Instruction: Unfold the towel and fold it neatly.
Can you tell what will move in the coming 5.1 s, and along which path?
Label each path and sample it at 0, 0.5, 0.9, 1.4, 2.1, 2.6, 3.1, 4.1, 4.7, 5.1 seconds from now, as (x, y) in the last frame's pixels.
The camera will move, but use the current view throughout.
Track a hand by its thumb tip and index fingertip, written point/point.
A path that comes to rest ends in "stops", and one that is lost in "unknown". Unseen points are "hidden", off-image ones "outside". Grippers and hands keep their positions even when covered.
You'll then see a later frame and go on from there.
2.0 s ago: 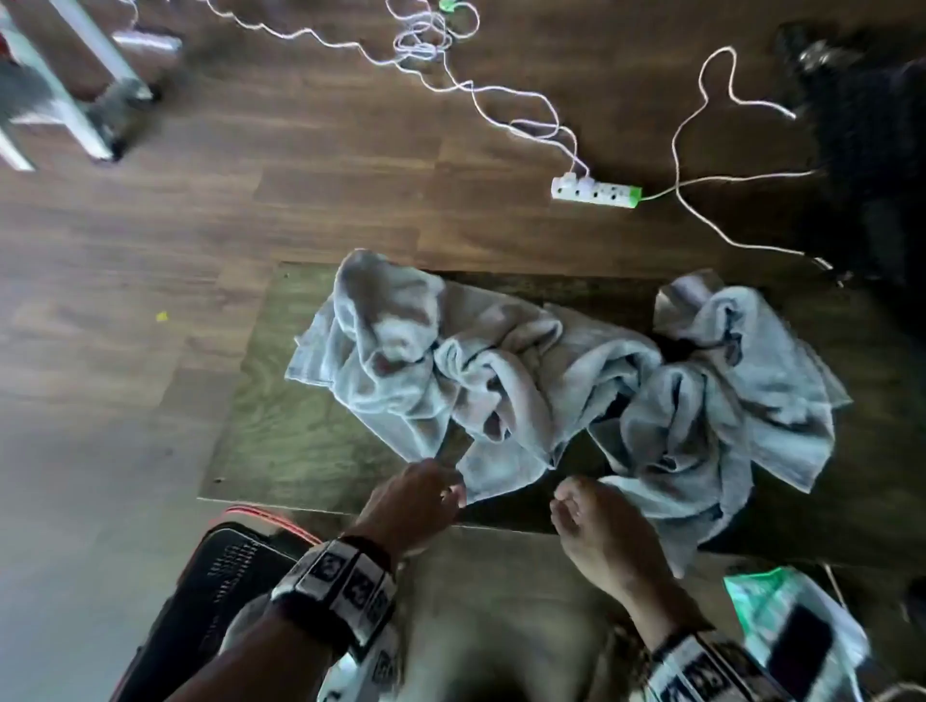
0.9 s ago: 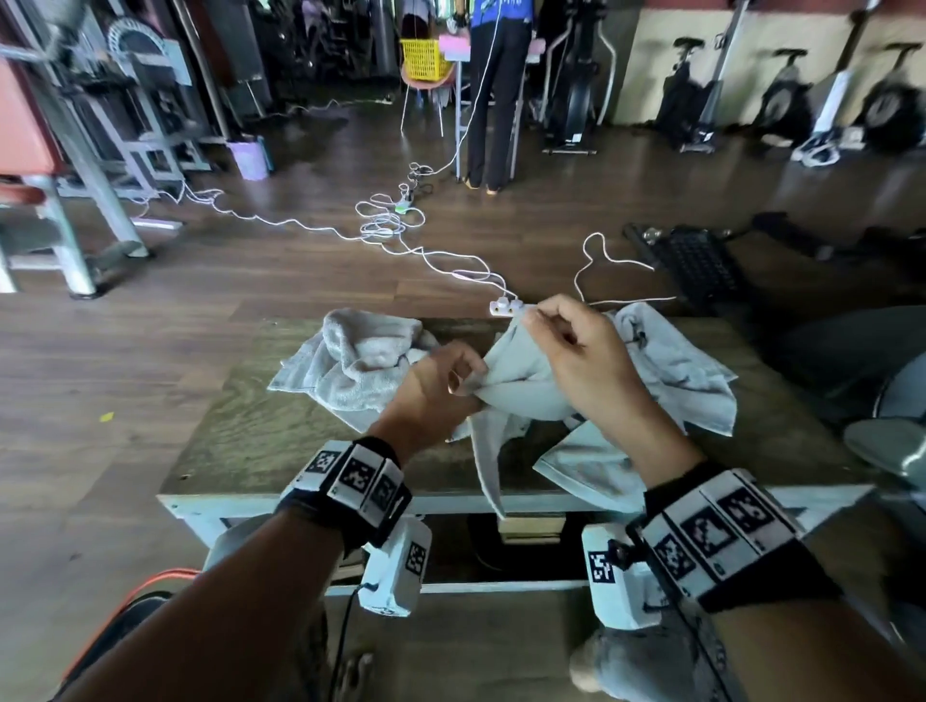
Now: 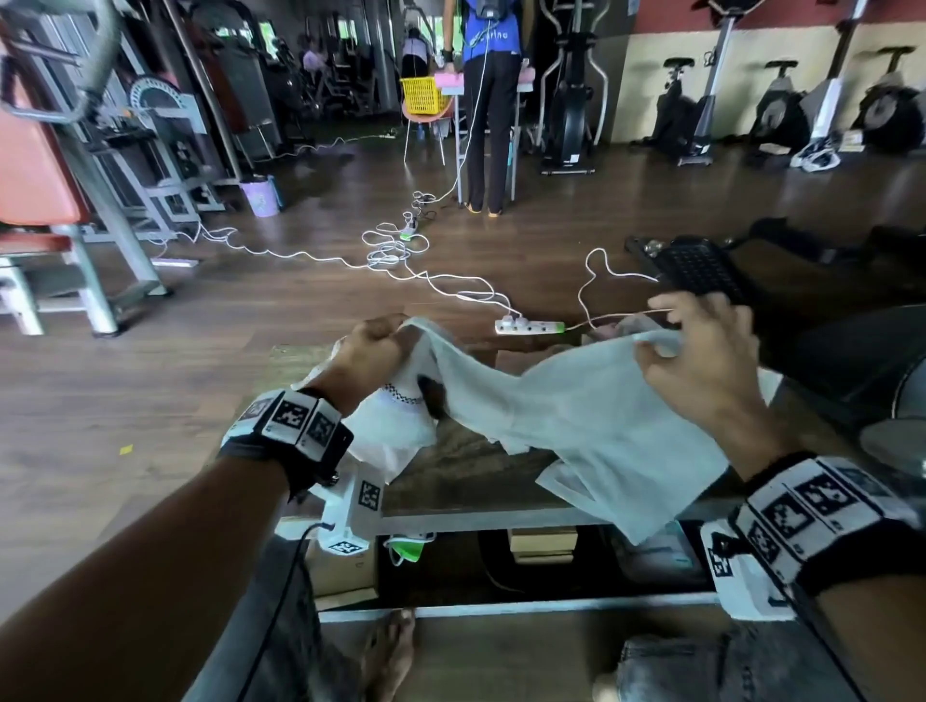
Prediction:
light grey towel with checkered stripe: (579, 405) (502, 389) (491, 430) (542, 446) (535, 427) (460, 426) (468, 440) (459, 298) (467, 291) (473, 305)
left hand: (420, 330)/(423, 349) (441, 368)/(431, 368) (493, 359)/(489, 366) (449, 394)/(437, 408) (477, 419)/(480, 422) (404, 404)/(399, 400) (439, 419)/(441, 409) (394, 261)/(397, 258) (382, 253)/(396, 251) (380, 278)/(381, 279)
right hand: (641, 344)/(648, 315) (555, 322)/(563, 332) (496, 364)/(514, 365) (604, 383)/(620, 410) (572, 400)/(575, 397) (521, 378)/(532, 398) (492, 402)/(494, 404) (514, 250)/(516, 258) (536, 248)/(533, 250) (559, 287)/(561, 284)

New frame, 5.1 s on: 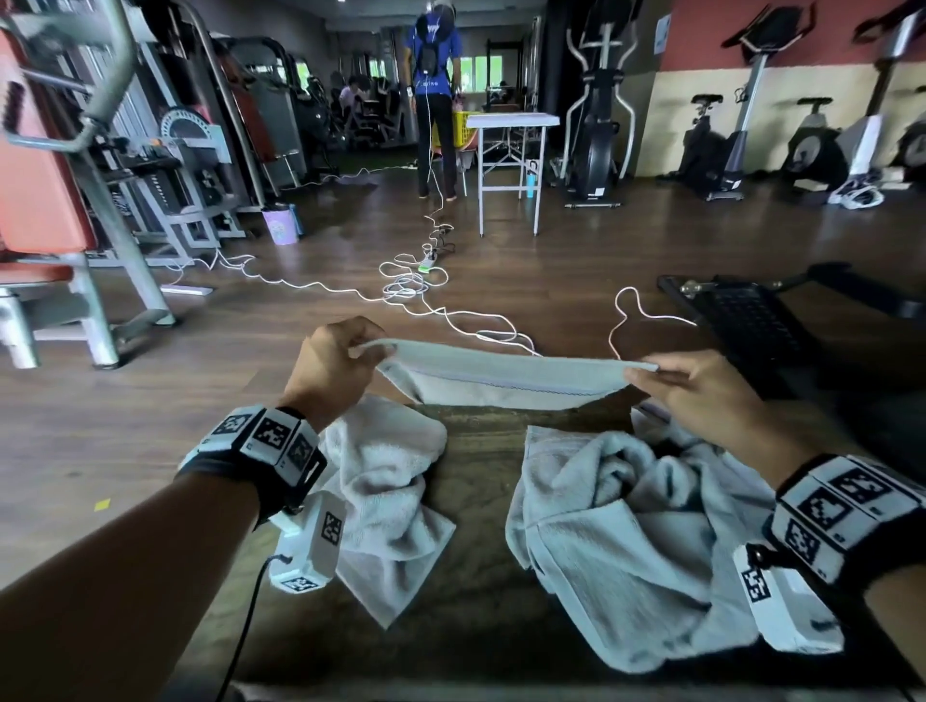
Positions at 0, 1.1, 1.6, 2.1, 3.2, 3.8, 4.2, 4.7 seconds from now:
light grey towel with checkered stripe: (503, 379) (530, 567) (513, 495) (520, 516) (510, 539) (492, 533) (528, 555) (546, 560)
left hand: (386, 347)/(387, 349) (391, 477)/(387, 483) (421, 378)/(416, 386) (435, 412)/(428, 414) (578, 549)/(570, 536) (563, 563)/(567, 558) (544, 502)/(548, 504) (567, 519)/(566, 508)
right hand: (623, 368)/(623, 362) (691, 486)/(681, 494) (592, 374)/(595, 377) (573, 423)/(577, 422) (590, 549)/(587, 549) (580, 558)/(572, 557) (578, 550)/(578, 532) (583, 541)/(583, 525)

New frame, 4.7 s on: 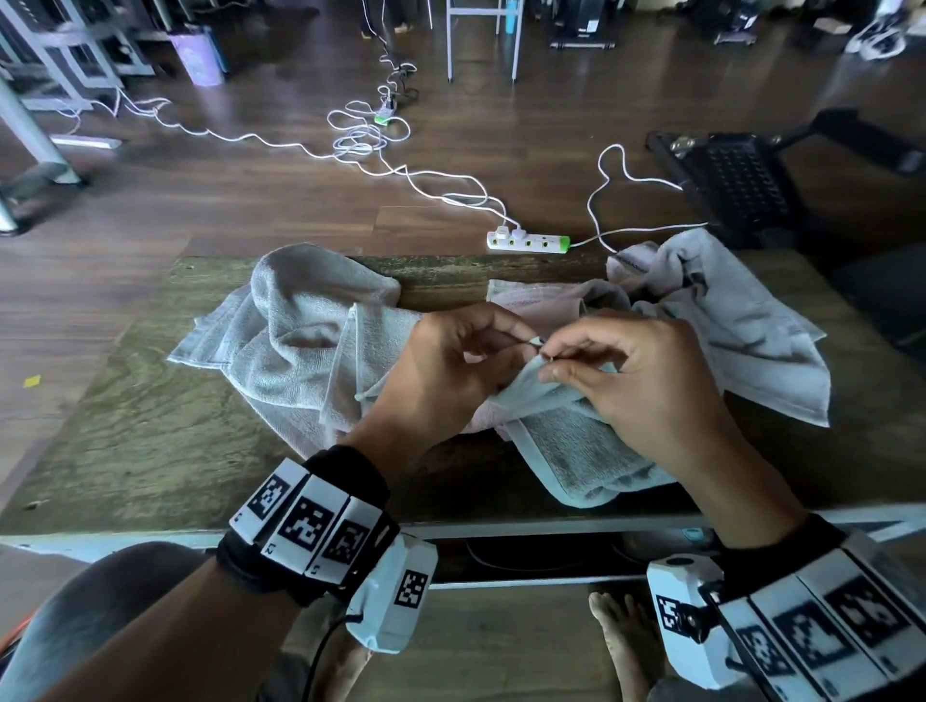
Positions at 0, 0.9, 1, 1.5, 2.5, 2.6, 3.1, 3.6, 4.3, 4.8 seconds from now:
light grey towel with checkered stripe: (499, 398) (496, 395) (498, 396) (503, 399) (502, 398) (507, 392) (472, 378) (467, 386) (451, 262) (382, 240)
left hand: (526, 354)/(526, 343) (523, 348)/(526, 344) (530, 359)/(532, 347) (533, 359)/(535, 349) (518, 386)/(501, 376) (504, 396)/(493, 382) (353, 341)/(369, 327) (307, 363)/(317, 351) (196, 62)/(221, 69) (80, 139)/(84, 135)
right hand: (543, 377)/(543, 358) (542, 354)/(545, 337) (544, 355)/(544, 338) (533, 365)/(536, 343) (549, 343)/(552, 341) (555, 342)/(556, 337) (663, 300)/(660, 294) (681, 316)/(682, 319) (714, 78)/(723, 72) (686, 125)/(690, 137)

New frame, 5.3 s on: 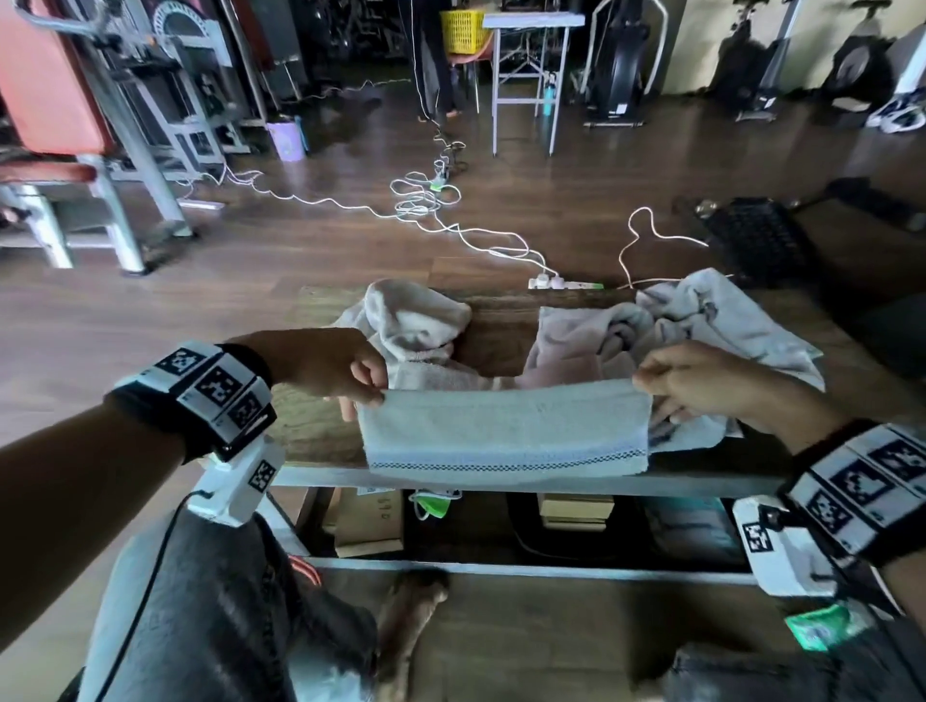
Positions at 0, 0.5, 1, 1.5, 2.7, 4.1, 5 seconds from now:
light grey towel with checkered stripe: (503, 423) (506, 418) (504, 406) (512, 380) (490, 368) (457, 410) (454, 407)
left hand: (383, 403)/(376, 403) (419, 369)/(419, 368) (405, 363)/(405, 362) (391, 343)/(396, 327) (364, 329)/(375, 318) (354, 438)/(330, 457) (461, 395)/(459, 362)
right hand: (634, 382)/(638, 396) (590, 357)/(603, 365) (601, 346)/(607, 345) (630, 334)/(616, 323) (614, 323)/(600, 312) (579, 441)/(596, 456) (470, 401)/(472, 370)

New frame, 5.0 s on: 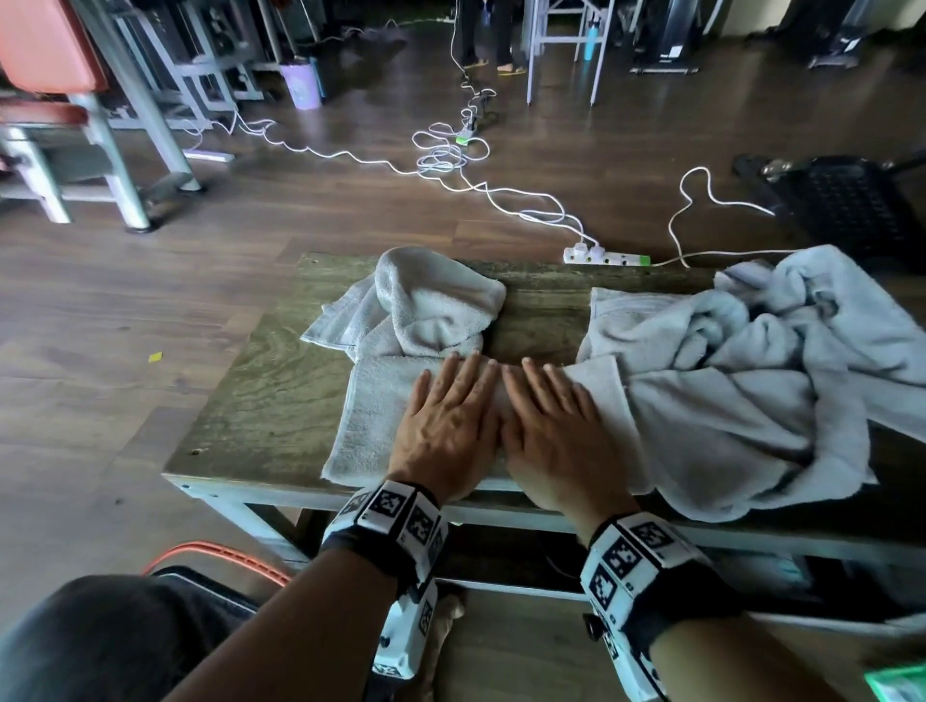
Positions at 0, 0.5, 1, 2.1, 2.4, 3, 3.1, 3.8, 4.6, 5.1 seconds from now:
light grey towel with checkered stripe: (485, 420) (486, 421) (483, 424) (500, 424) (584, 444) (576, 412) (574, 415) (559, 425) (539, 449) (535, 452)
left hand: (495, 406)/(492, 360) (463, 407)/(443, 355) (430, 407)/(401, 363) (428, 356)/(387, 326) (611, 373)/(605, 347) (590, 491)/(581, 402) (600, 498)/(576, 393) (529, 398)/(513, 408) (492, 432)/(465, 437) (487, 409)/(473, 437)
right hand: (506, 415)/(508, 371) (523, 413)/(566, 362) (538, 413)/(584, 360) (554, 400)/(572, 373) (619, 373)/(603, 397) (625, 448)/(638, 418) (639, 448)/(657, 404) (634, 427)/(635, 431) (593, 448)/(611, 475) (597, 426)/(610, 454)

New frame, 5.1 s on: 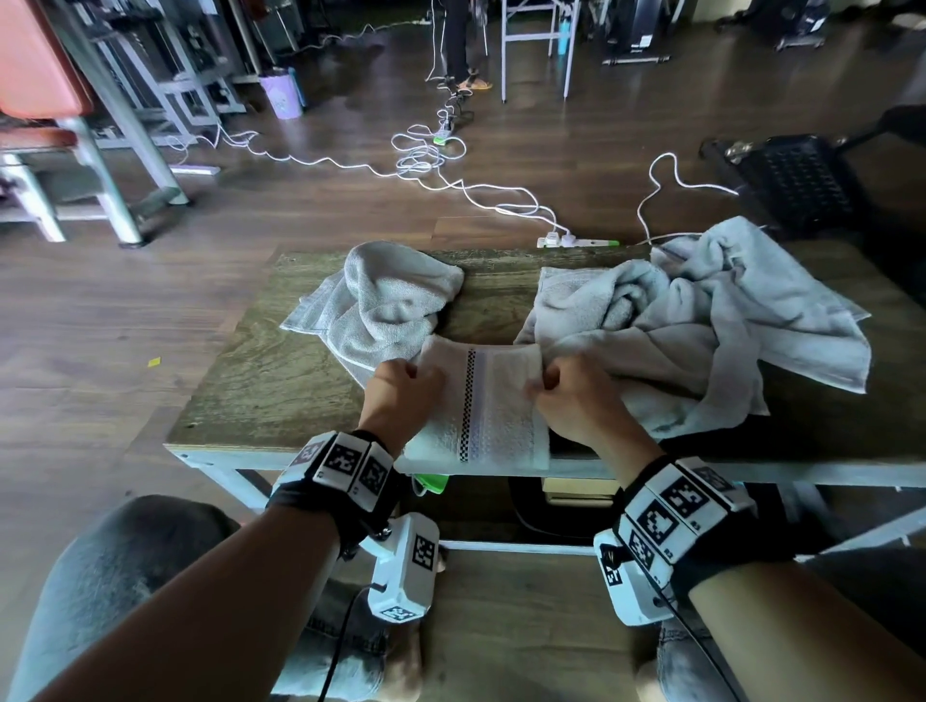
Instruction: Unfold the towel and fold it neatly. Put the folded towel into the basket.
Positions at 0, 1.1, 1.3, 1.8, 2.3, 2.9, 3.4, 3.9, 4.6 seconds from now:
light grey towel with checkered stripe: (477, 405) (474, 409) (469, 410) (461, 430) (459, 431) (198, 308) outside (126, 665) outside
left hand: (436, 372)/(424, 394) (474, 395)/(461, 351) (461, 393)/(441, 354) (429, 418)/(389, 425) (461, 441)/(463, 432) (128, 320)/(146, 283) outside outside outside
right hand: (530, 381)/(541, 403) (486, 399)/(498, 360) (485, 398)/(497, 358) (472, 416)/(529, 384) (480, 381)/(510, 423) (329, 356)/(312, 305) (43, 482)/(41, 418) (160, 623)/(160, 589) outside

